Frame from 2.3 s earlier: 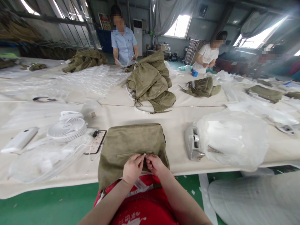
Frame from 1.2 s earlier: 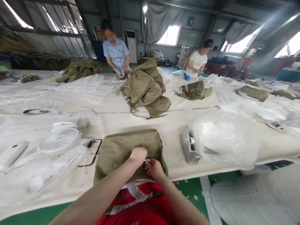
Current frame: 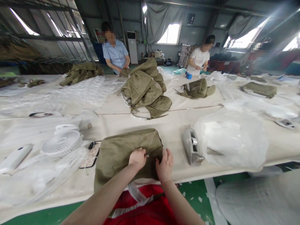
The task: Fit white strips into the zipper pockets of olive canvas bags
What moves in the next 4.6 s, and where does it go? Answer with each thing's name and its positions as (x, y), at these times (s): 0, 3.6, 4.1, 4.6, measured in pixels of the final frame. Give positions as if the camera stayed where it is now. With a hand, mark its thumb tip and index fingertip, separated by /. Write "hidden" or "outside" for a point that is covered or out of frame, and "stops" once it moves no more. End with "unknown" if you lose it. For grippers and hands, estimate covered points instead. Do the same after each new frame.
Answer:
olive canvas bag: (158, 106) (158, 106) (157, 108) (153, 111)
left hand: (146, 156)/(145, 156) (109, 165)/(110, 158) unknown
right hand: (159, 158)/(162, 150) (161, 118)/(164, 118) (143, 123)/(143, 119) (130, 131)/(134, 132)

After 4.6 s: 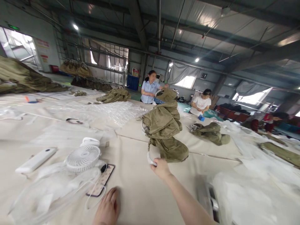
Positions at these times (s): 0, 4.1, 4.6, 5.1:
olive canvas bag: (172, 150) (149, 188) stops

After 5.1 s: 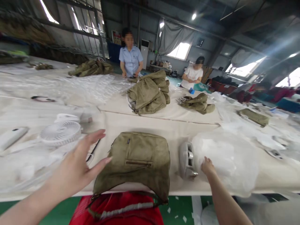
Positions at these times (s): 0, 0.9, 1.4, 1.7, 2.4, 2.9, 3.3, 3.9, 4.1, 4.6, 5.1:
olive canvas bag: (137, 161) (137, 161) (137, 161) (137, 161) (137, 161) (137, 161) (137, 161) (133, 150) stops
white strip: hidden hidden hidden hidden hidden (211, 159) (125, 171) (69, 200) (57, 202) (93, 185) (85, 203)
right hand: (205, 165)/(203, 160) (216, 162)/(213, 161) unknown

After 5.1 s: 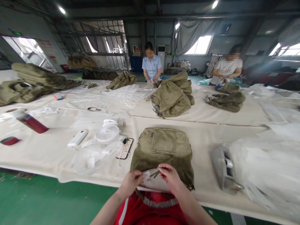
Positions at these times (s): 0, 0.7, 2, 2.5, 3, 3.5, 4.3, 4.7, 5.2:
white strip: (131, 192) (138, 182) (159, 168) (161, 169) (159, 172) (159, 174) (160, 176) (170, 158) (169, 157)
left hand: (146, 175)/(142, 183) (147, 177)/(144, 181) (165, 162)/(162, 167) (170, 156)/(169, 160) (171, 156)/(170, 160) unknown
right hand: (159, 169)/(160, 167) (161, 168)/(162, 165) (179, 159)/(174, 156) (177, 159)/(173, 154) (176, 159)/(173, 158) (171, 157)/(171, 161) (171, 154)/(173, 162) (170, 155)/(171, 162) (237, 174)/(234, 179)

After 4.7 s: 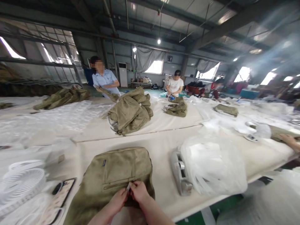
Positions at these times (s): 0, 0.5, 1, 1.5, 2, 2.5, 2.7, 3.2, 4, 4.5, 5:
olive canvas bag: (116, 179) (115, 178) (115, 178) (114, 182) (116, 182) (115, 182) (115, 183) (115, 183) (115, 185) (116, 183) (118, 186)
white strip: (128, 188) (130, 186) (130, 187) (128, 192) (118, 220) outside outside (118, 224) outside outside outside
left hand: (133, 186)/(128, 196) (134, 187)/(129, 194) (132, 187)/(129, 193) (129, 188)/(128, 197) (130, 188)/(128, 198) (128, 186)/(127, 197) (129, 194)/(127, 200) (125, 194)/(128, 200) (125, 198)/(124, 205) (108, 199)/(111, 206) (80, 215)/(80, 219)
right hand: (129, 183)/(130, 193) (189, 175)/(188, 182) (191, 190)/(192, 198) (177, 209)/(178, 216) (129, 193)/(130, 199) (129, 197)/(130, 203) (129, 197)/(129, 202) (130, 194)/(130, 201) (125, 199)/(126, 205) (128, 196)/(128, 197) (129, 193)/(128, 197)

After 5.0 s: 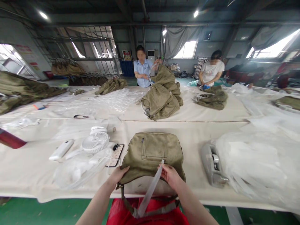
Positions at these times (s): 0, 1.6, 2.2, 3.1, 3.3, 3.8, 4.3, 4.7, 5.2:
olive canvas bag: (154, 156) (154, 150) (154, 156) (153, 159) (153, 159) (154, 163) (151, 169) (150, 168) (154, 165)
white strip: (151, 189) hidden (150, 183) stops
white strip: hidden hidden (243, 184) (143, 194) (106, 200) outside outside outside outside
right hand: (163, 164)/(161, 166) (186, 173)/(184, 166) (248, 192)/(247, 193) (148, 197)/(142, 194) (131, 186)/(133, 187) (114, 199)/(116, 200) (111, 207)/(114, 204) (108, 212)/(113, 209) (113, 208)/(119, 205)

